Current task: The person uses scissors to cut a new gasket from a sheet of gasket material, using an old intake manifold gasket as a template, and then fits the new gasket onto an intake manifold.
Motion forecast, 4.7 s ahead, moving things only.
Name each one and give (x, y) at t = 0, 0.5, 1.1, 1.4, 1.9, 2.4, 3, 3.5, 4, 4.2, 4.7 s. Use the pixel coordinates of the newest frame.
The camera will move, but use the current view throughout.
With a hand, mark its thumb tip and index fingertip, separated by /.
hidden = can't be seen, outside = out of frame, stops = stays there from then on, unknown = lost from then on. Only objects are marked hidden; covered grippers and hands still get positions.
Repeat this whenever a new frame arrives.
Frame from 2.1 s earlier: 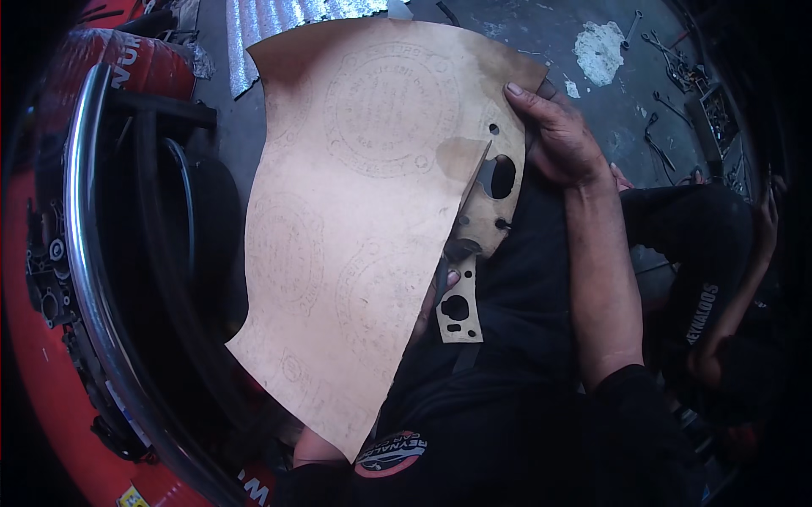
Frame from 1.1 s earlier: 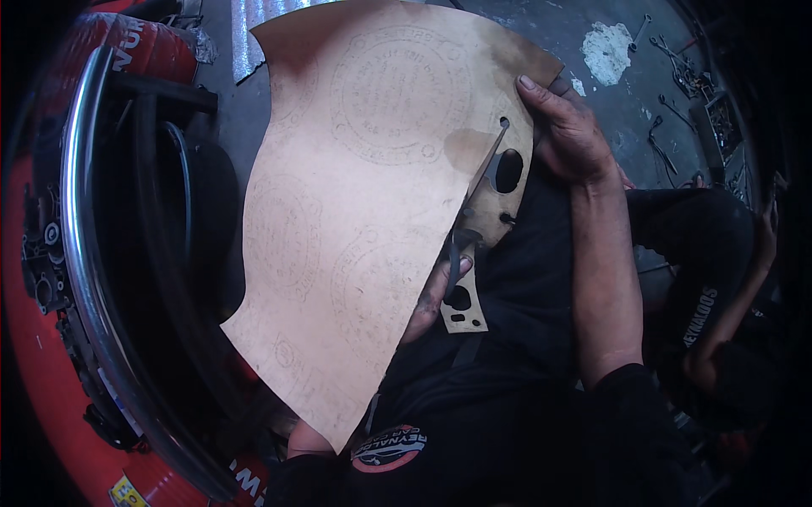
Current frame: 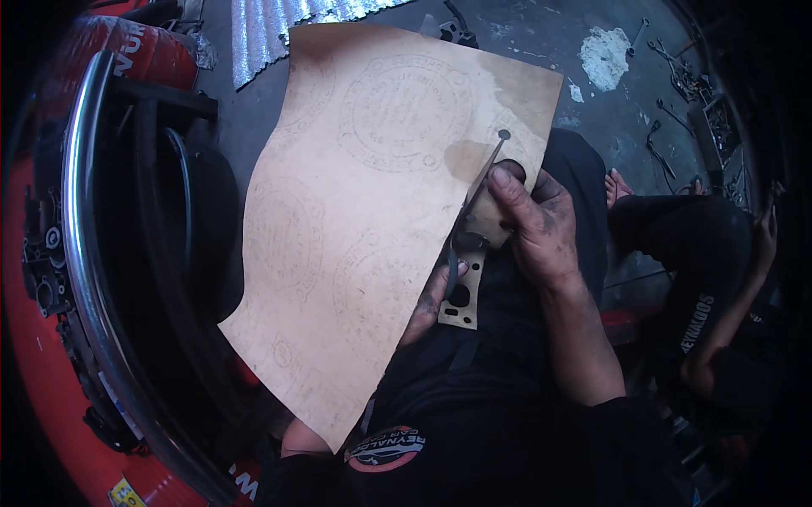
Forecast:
metal scissors with dark handles: (462, 219) (473, 214) (447, 231) (458, 227) (465, 227) (458, 228) (441, 221) (449, 223) (455, 219) (455, 217) (459, 212)
left hand: (446, 269)/(455, 270) (447, 264)/(452, 241) (447, 282)/(438, 275) (453, 272)/(441, 260) (432, 254)/(434, 235) (441, 260)/(440, 227) (435, 263)/(438, 255) (443, 259)/(434, 249) (449, 254)/(446, 250) (453, 255)/(441, 243) (450, 249)/(451, 243)
right hand: (494, 175)/(486, 167) (508, 156)/(497, 153) (493, 159)/(485, 159) (504, 161)/(495, 159) (508, 161)/(496, 158) (504, 163)/(494, 157) (494, 163)/(481, 164) (497, 168)/(487, 162) (495, 167)/(488, 161) (496, 168)/(487, 162) (495, 172)/(486, 167)

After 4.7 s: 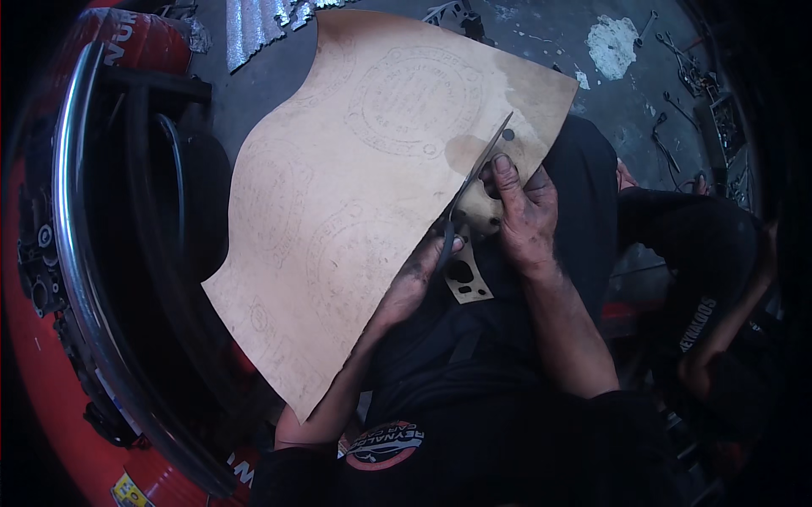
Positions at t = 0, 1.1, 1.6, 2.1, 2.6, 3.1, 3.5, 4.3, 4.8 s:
metal scissors with dark handles: (458, 199) (459, 193) (459, 189) (464, 186) (474, 179) (453, 175) (447, 177) (451, 169) (453, 169)
large tan sheet of gasket paper: (355, 188) (354, 188) (354, 183) (356, 183) (359, 175) (360, 158) (364, 157) (361, 152) (361, 149)
tan paper gasket with port holes: (477, 227) (474, 223) (474, 222) (474, 212) (500, 171) (490, 168) (488, 179) (489, 174) (488, 180)
left hand: (449, 239)/(449, 231) (453, 232)/(461, 232) (446, 226)/(459, 229) (453, 229)/(462, 218) (449, 232)/(459, 220) (442, 218)/(451, 207) (448, 221)/(447, 204) (437, 222)/(441, 204) (430, 227)/(446, 205)
right hand: (498, 158)/(488, 153) (494, 164)/(486, 157) (493, 164)/(484, 158) (511, 156)/(501, 142) (537, 125)/(519, 112) (519, 117)/(504, 108) (511, 115)/(496, 107) (519, 117)/(508, 108) (522, 112)/(511, 104)

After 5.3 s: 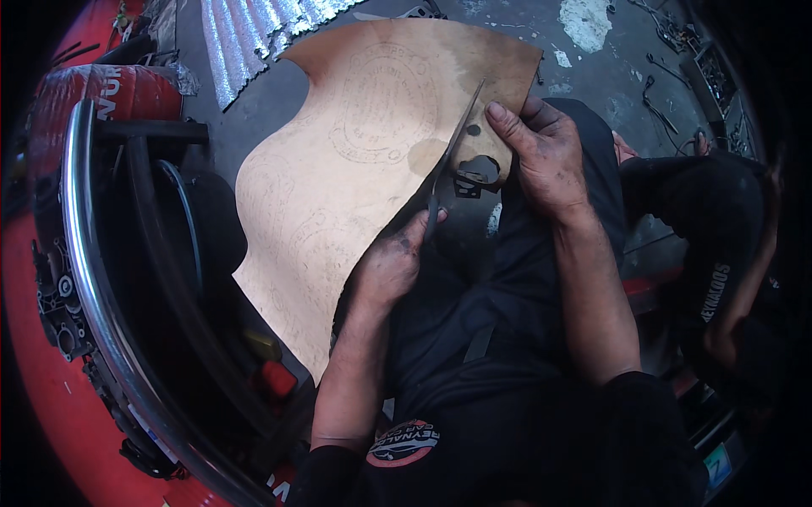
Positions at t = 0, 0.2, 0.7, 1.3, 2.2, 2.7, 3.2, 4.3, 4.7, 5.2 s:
metal scissors with dark handles: (440, 171) (438, 169) (444, 159) (456, 164) (486, 274) (481, 251) (474, 231) (463, 222) stops
large tan sheet of gasket paper: (346, 172) (344, 171) (349, 167) (354, 175) (337, 163) (336, 154) (334, 151) (345, 135) stops
tan paper gasket with port holes: (473, 180) (472, 179) (474, 174) (482, 188) (438, 203) (446, 205) (423, 209) (427, 196) stops
left hand: (420, 235)/(432, 213) (415, 229)/(440, 200) (420, 225)/(434, 199) (442, 220)/(439, 209) (502, 320)/(485, 286) (499, 294)/(474, 259) (487, 278)/(463, 242) (469, 273)/(447, 235) stops
right hand: (489, 106)/(482, 102) (490, 102)/(485, 97) (495, 120)/(488, 119) (502, 123)/(493, 126) (489, 150)/(490, 152) (489, 170)/(488, 167) (481, 176)/(480, 165) (472, 189)/(473, 165) stops

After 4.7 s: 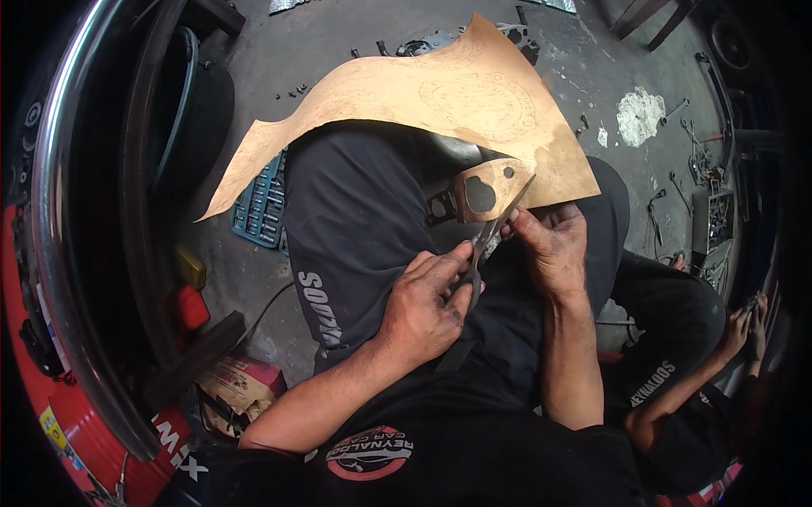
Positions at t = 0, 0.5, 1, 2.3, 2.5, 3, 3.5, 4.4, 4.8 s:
metal scissors with dark handles: (486, 236) (487, 237) (483, 238) (484, 228) (484, 227) (484, 227) (487, 225) (492, 219) (491, 216)
large tan sheet of gasket paper: (419, 95) (423, 94) (419, 95) (425, 94) (423, 94) (422, 94) (427, 95) (445, 93) (443, 92)
left hand: (469, 285)/(469, 241) (466, 280)/(468, 237) (463, 278)/(465, 237) (465, 267)/(466, 225) (463, 265)/(466, 226) (461, 265)/(466, 228) (462, 261)/(457, 231) (479, 254)/(470, 226) (475, 251)/(464, 222)
right hand: (513, 213)/(518, 189) (514, 211)/(518, 191) (510, 216)/(516, 194) (505, 217)/(513, 194) (504, 218)/(513, 198) (526, 201)/(516, 200) (522, 202)/(512, 205) (514, 202)/(510, 194) (513, 204)/(510, 191)

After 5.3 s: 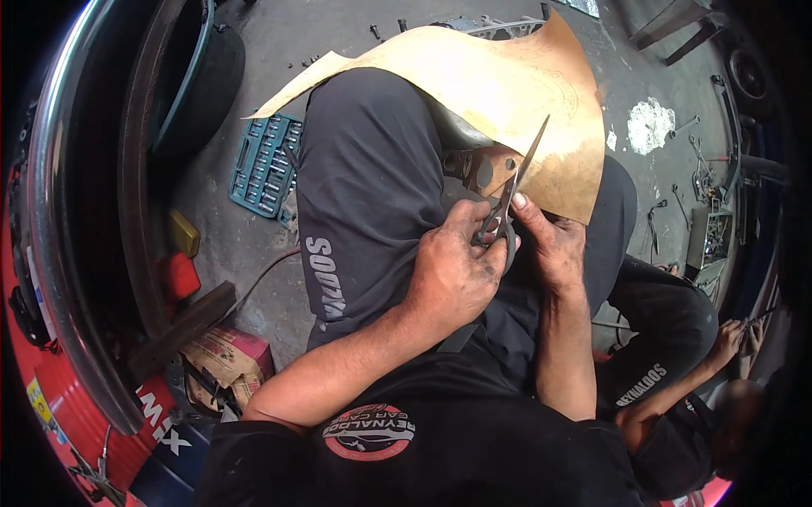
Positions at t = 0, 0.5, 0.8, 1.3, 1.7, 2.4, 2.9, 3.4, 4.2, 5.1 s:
metal scissors with dark handles: (506, 198) (508, 198) (509, 199) (510, 202) (509, 206) (512, 201) (508, 194) (507, 194) (507, 198) (476, 264)
large tan sheet of gasket paper: (472, 74) (484, 73) (489, 71) (486, 75) (493, 76) (503, 76) (504, 75) (506, 76) (520, 73) (336, 85)
tan paper gasket with port holes: (472, 167) (480, 170) (482, 170) (477, 173) (484, 171) (499, 171) (499, 166) (493, 164) hidden (437, 163)
left hand: (501, 240)/(489, 214) (493, 241)/(480, 210) (495, 242)/(481, 208) (503, 244)/(492, 218) (498, 252)/(490, 225) (507, 242)/(489, 214) (497, 231)/(483, 201) (495, 237)/(488, 211) (503, 234)/(492, 204) (464, 300)/(458, 266)
right hand: (519, 197)/(519, 181) (522, 201)/(520, 189) (525, 203)/(523, 187) (520, 201)/(520, 187) (595, 185)/(575, 157) (564, 198)/(555, 183) (553, 196)/(553, 179) (543, 201)/(544, 182) (546, 201)/(549, 179) unknown

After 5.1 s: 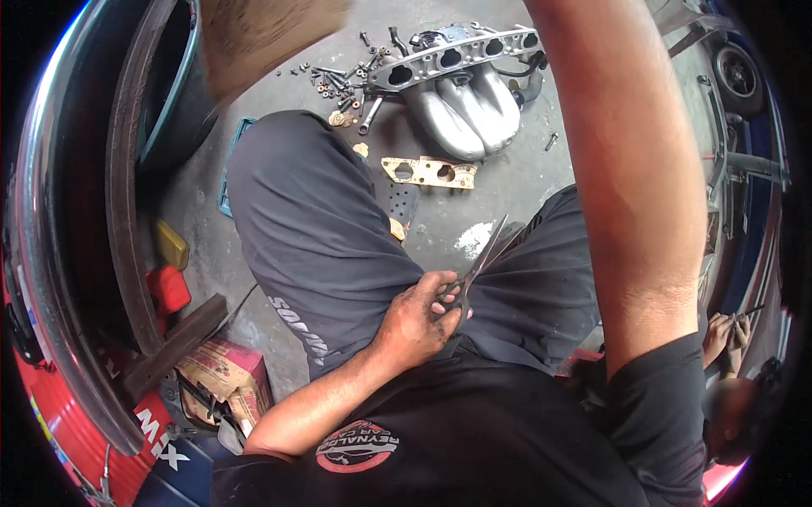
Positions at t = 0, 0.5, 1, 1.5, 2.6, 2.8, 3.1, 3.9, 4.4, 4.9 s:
metal scissors with dark handles: (471, 275) (424, 300) (232, 226) hidden hidden hidden hidden hidden hidden hidden
large tan sheet of gasket paper: (323, 93) (253, 113) stops
tan paper gasket with port holes: (429, 172) (429, 172) (430, 184) (533, 112) (478, 50) (490, 67) (474, 67) (484, 63) (485, 62) (475, 66)
left hand: (461, 310)/(453, 278) (413, 344)/(404, 310) (240, 243)/(234, 236) (290, 216)/(289, 210) (375, 67)/(389, 45) (408, 76)/(424, 55) (437, 64)/(462, 51) (400, 90)/(427, 70) (393, 91)/(424, 71) (394, 102)/(402, 44)

